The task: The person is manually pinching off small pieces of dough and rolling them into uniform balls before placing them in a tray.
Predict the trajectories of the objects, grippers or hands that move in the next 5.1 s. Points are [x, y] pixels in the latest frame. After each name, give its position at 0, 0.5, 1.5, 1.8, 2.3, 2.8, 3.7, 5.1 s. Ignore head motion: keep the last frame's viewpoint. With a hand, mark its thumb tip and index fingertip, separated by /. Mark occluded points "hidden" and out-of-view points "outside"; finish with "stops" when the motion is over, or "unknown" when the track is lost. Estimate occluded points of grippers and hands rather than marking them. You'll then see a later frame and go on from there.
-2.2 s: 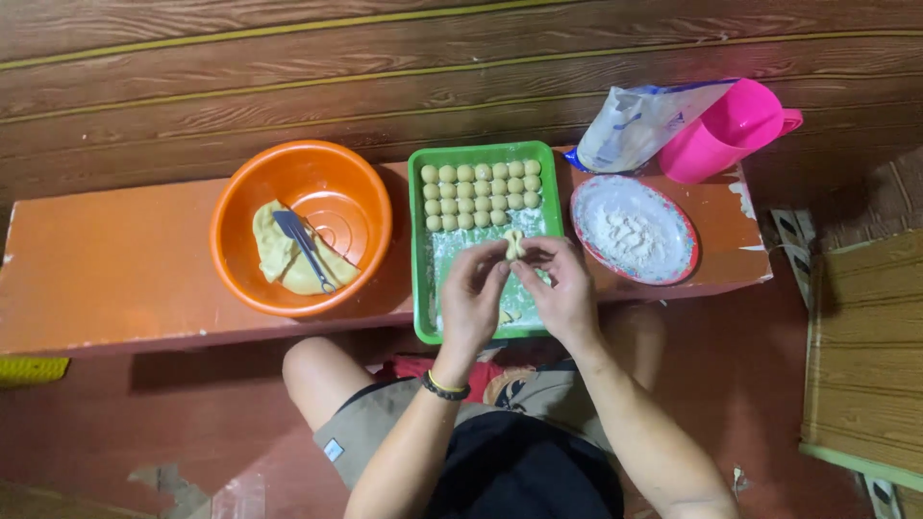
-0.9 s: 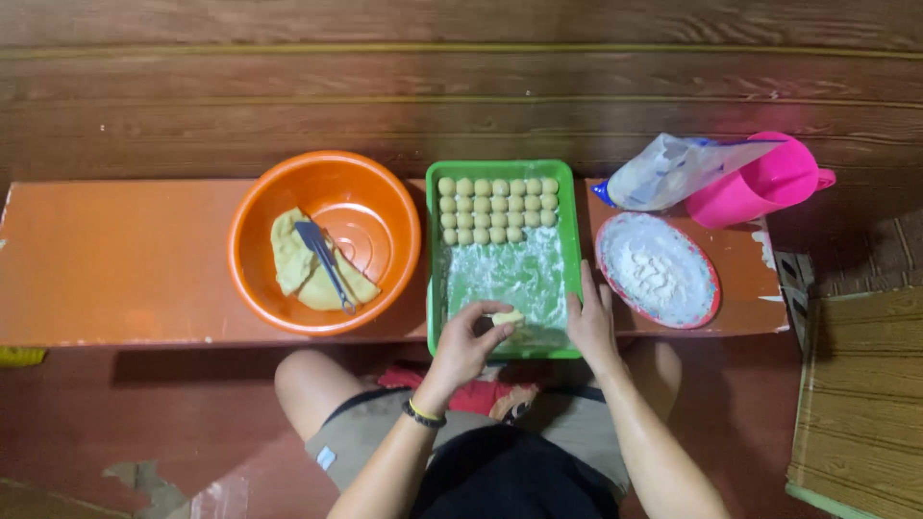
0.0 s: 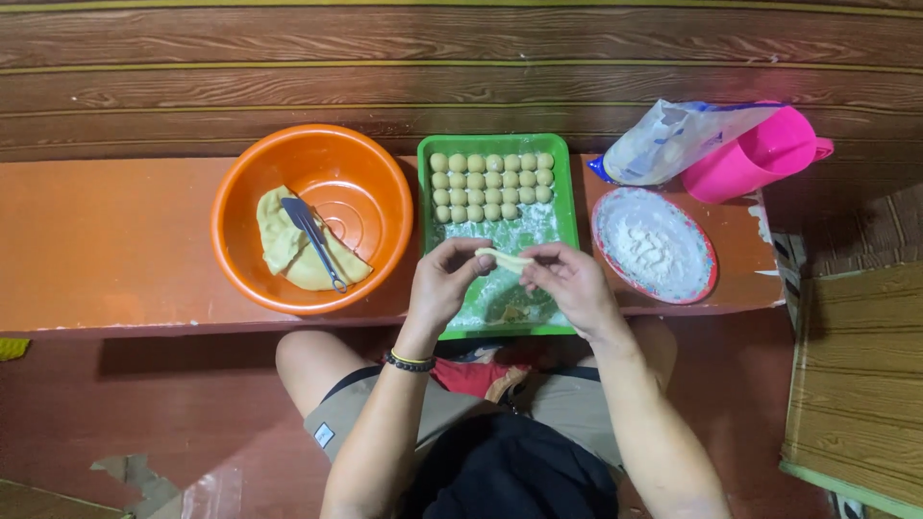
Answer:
small piece of dough: [505, 259] [523, 253] [516, 270] [518, 270] [520, 254] [515, 268] [520, 271] [537, 272]
left hand: [498, 264]/[492, 244] [509, 287]/[511, 249] [525, 280]/[517, 256] [516, 279]/[512, 259] [504, 269]/[496, 246] [516, 280]/[511, 257] [511, 281]/[504, 256] [537, 293]/[530, 256]
right hand: [528, 266]/[526, 248] [516, 272]/[530, 240] [525, 278]/[524, 254] [530, 280]/[533, 260] [540, 265]/[547, 250] [532, 280]/[532, 250] [540, 274]/[541, 255] [543, 281]/[549, 254]

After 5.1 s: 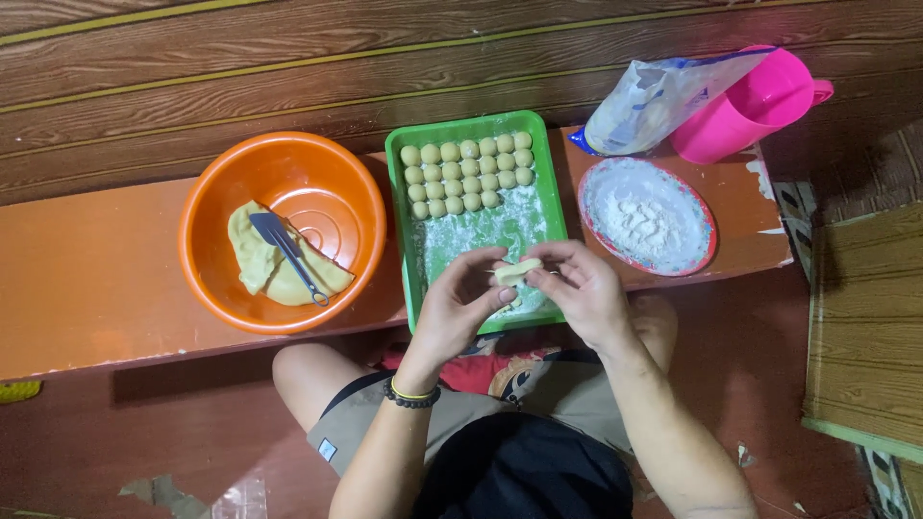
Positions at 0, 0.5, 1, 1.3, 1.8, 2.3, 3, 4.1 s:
small piece of dough: [516, 270] [509, 262] [509, 259] [511, 268] [512, 272] [485, 260] [483, 257] [505, 265]
left hand: [517, 294]/[506, 254] [499, 275]/[491, 251] [514, 278]/[498, 239] [503, 280]/[500, 247] [510, 288]/[501, 260] [486, 276]/[478, 252] [484, 269]/[477, 243] [495, 277]/[489, 254]
right hand: [525, 277]/[529, 248] [525, 275]/[526, 251] [513, 281]/[524, 233] [513, 282]/[512, 249] [518, 282]/[516, 263] [516, 310]/[510, 294] [522, 278]/[518, 266] [514, 274]/[514, 254]

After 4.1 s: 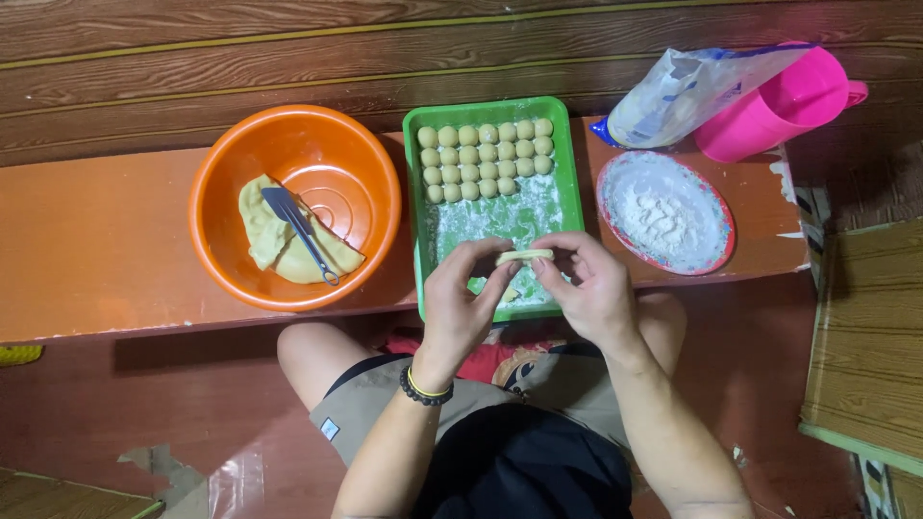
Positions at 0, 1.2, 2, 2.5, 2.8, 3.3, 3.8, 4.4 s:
right hand: [533, 265]/[534, 244] [517, 287]/[515, 246] [533, 275]/[533, 250] [545, 255]/[552, 238] [535, 268]/[535, 244] [526, 279]/[523, 256] [536, 272]/[536, 254] [539, 264]/[546, 247]

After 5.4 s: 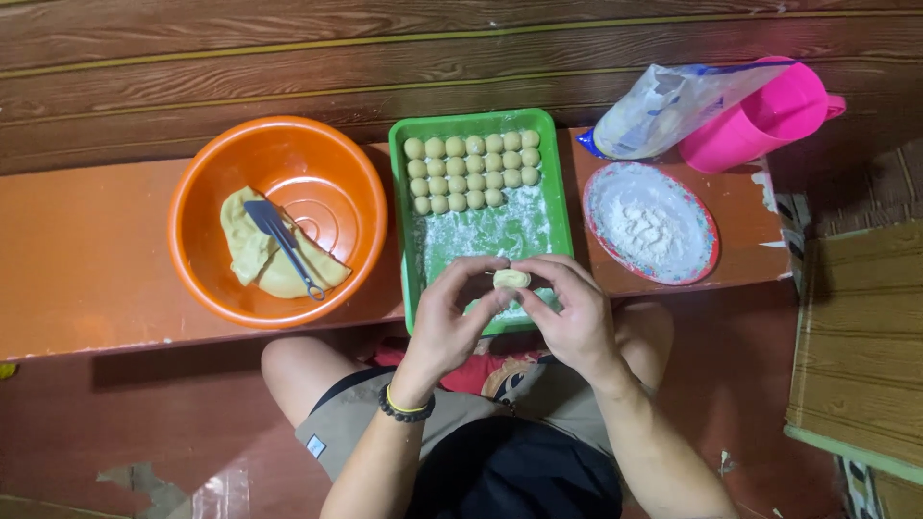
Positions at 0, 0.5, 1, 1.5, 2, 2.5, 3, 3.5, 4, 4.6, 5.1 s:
small piece of dough: [511, 278] [513, 283] [512, 276] [514, 242] [511, 263] [520, 276] [517, 274] [510, 256] [511, 262] [516, 277] [519, 273]
left hand: [510, 291]/[505, 261] [513, 291]/[508, 271] [507, 290]/[500, 266] [501, 268]/[490, 236] [510, 281]/[505, 253] [514, 289]/[511, 262] [510, 283]/[507, 254] [495, 267]/[486, 243] [508, 278]/[500, 251] [514, 286]/[512, 262] [508, 290]/[504, 266]
right hand: [511, 290]/[512, 262] [516, 299]/[513, 272] [526, 281]/[525, 259] [532, 270]/[536, 238] [510, 287]/[526, 239] [517, 289]/[518, 261] [528, 282]/[527, 260] [531, 271]/[531, 255] [521, 281]/[527, 248] [522, 291]/[521, 264] [529, 284]/[534, 258]

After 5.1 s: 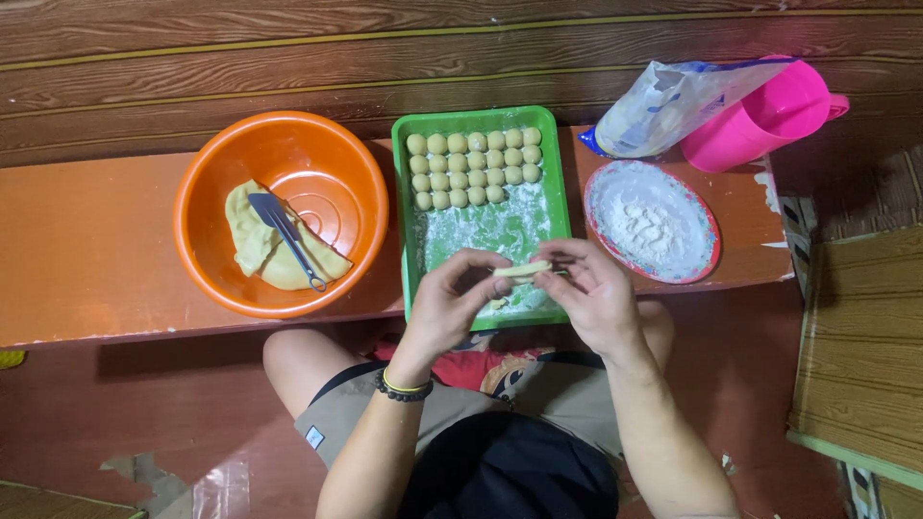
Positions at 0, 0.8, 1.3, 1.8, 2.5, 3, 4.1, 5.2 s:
small piece of dough: [522, 270] [508, 263] [518, 270] [524, 268] [507, 262] [518, 267] [517, 274] [501, 263]
left hand: [511, 286]/[507, 263] [513, 279]/[500, 249] [513, 290]/[506, 260] [508, 279]/[505, 258] [496, 270]/[492, 248] [508, 277]/[507, 252] [513, 281]/[512, 261] [502, 277]/[495, 247]
right hand: [532, 281]/[536, 255] [531, 281]/[535, 246] [519, 288]/[518, 261] [533, 278]/[535, 256] [520, 280]/[522, 259] [520, 277]/[529, 242] [524, 287]/[526, 266] [537, 276]/[539, 243]

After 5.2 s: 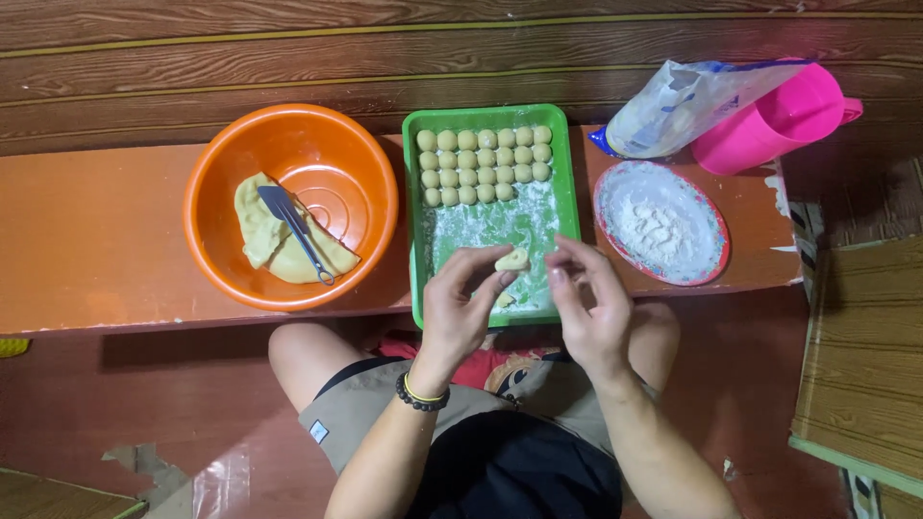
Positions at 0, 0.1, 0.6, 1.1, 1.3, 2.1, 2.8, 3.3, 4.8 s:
left hand: [512, 275]/[507, 244] [516, 282]/[513, 249] [419, 241]/[442, 247] [437, 231]/[499, 224] [460, 242]/[483, 208] [478, 254]/[515, 220] [465, 257]/[525, 224] [470, 296]/[500, 224] [453, 286]/[512, 237]
right hand: [548, 275]/[552, 241] [532, 277]/[537, 243] [494, 296]/[492, 267] [468, 295]/[470, 210] [467, 350]/[459, 250] [467, 335]/[475, 236] [485, 330]/[480, 244] [476, 330]/[477, 234] [499, 270]/[506, 193]

